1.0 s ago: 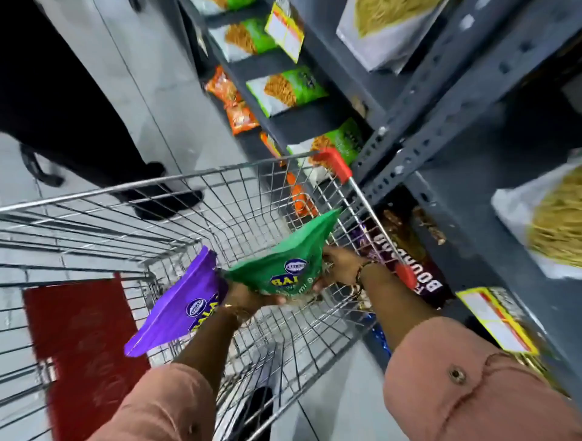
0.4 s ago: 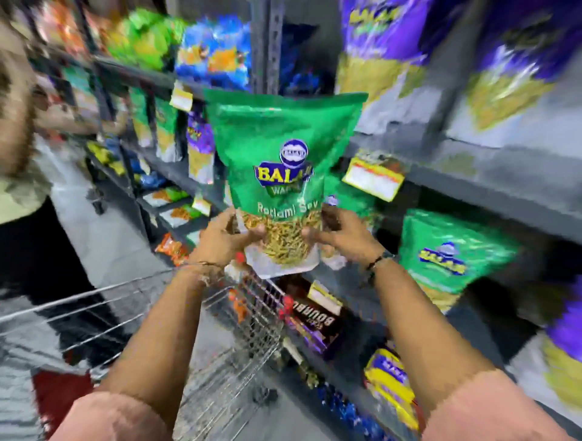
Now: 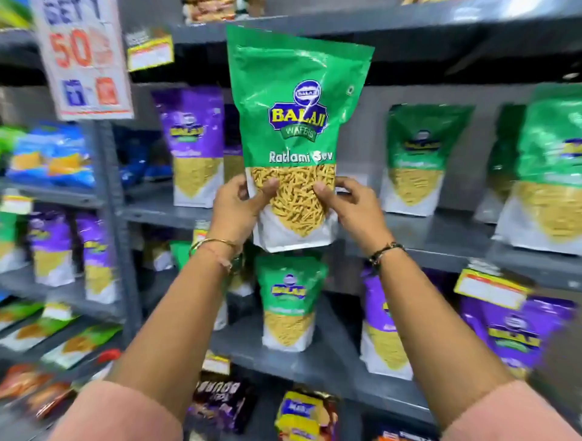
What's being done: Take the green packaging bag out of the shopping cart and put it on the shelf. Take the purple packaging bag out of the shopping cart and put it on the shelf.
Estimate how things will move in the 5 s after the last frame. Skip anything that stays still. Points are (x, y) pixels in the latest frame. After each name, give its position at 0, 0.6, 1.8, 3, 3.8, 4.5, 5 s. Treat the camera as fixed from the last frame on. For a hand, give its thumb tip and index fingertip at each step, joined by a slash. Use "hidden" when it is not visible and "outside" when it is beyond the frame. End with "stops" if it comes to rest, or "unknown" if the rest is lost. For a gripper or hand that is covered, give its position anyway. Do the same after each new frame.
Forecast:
green Balaji Ratlami Sev bag: (296, 141) (470, 163) hidden hidden hidden (473, 164) (473, 164)
purple Balaji Aloo Sev bag: outside outside outside outside (156, 178) (270, 159) (267, 160)
left hand: (274, 183)/(275, 181) (465, 212)/(445, 188) (54, 383)/(29, 375) outside (138, 218)/(135, 210) (251, 177)/(253, 176) (377, 169)/(355, 139)
right hand: (314, 188)/(316, 187) (481, 200)/(482, 208) (88, 357)/(91, 340) outside (170, 227)/(187, 202) (268, 190)/(289, 179) (415, 176)/(421, 157)

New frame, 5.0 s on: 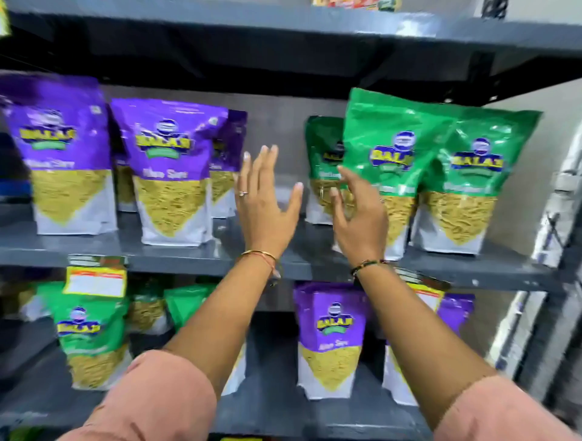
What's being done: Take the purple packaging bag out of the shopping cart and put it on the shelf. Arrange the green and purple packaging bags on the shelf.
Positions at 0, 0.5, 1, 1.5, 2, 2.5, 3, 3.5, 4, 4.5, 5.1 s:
green Balaji Ratlami Sev bag: (389, 171) (377, 173) (362, 171) (363, 170) (360, 169) (360, 171) (361, 171) (364, 176) stops
purple Balaji Aloo Sev bag: (170, 171) (170, 171) (170, 171) (170, 171) (170, 171) (170, 171) (170, 171) (170, 171) (177, 170) (191, 169) (190, 169)
green Balaji Ratlami Sev bag: (469, 178) (485, 178) (488, 178) (486, 177) (492, 175) (485, 176) (486, 176) (487, 175) hidden hidden hidden
purple Balaji Aloo Sev bag: (64, 156) (64, 156) (64, 156) (64, 156) (64, 156) (64, 156) (64, 156) (64, 156) (67, 152) (83, 157) (82, 158)
left hand: (297, 182)/(272, 148) (414, 239)/(375, 187) (395, 231)/(357, 183) (390, 232)/(350, 187) (387, 232)/(346, 187) (385, 236)/(347, 186) (384, 236)/(344, 189) (348, 205)/(299, 174) (103, 202)/(18, 174) (99, 216)/(22, 180) (97, 219)/(21, 181)
right hand: (337, 188)/(342, 168) (433, 224)/(498, 188) (439, 228)/(502, 189) (435, 229)/(501, 190) (446, 193)/(472, 175) (411, 145)/(414, 160) (428, 224)/(507, 192) (404, 181)/(472, 157) (139, 208)/(199, 168) (151, 222)/(200, 178) (149, 227)/(196, 179)

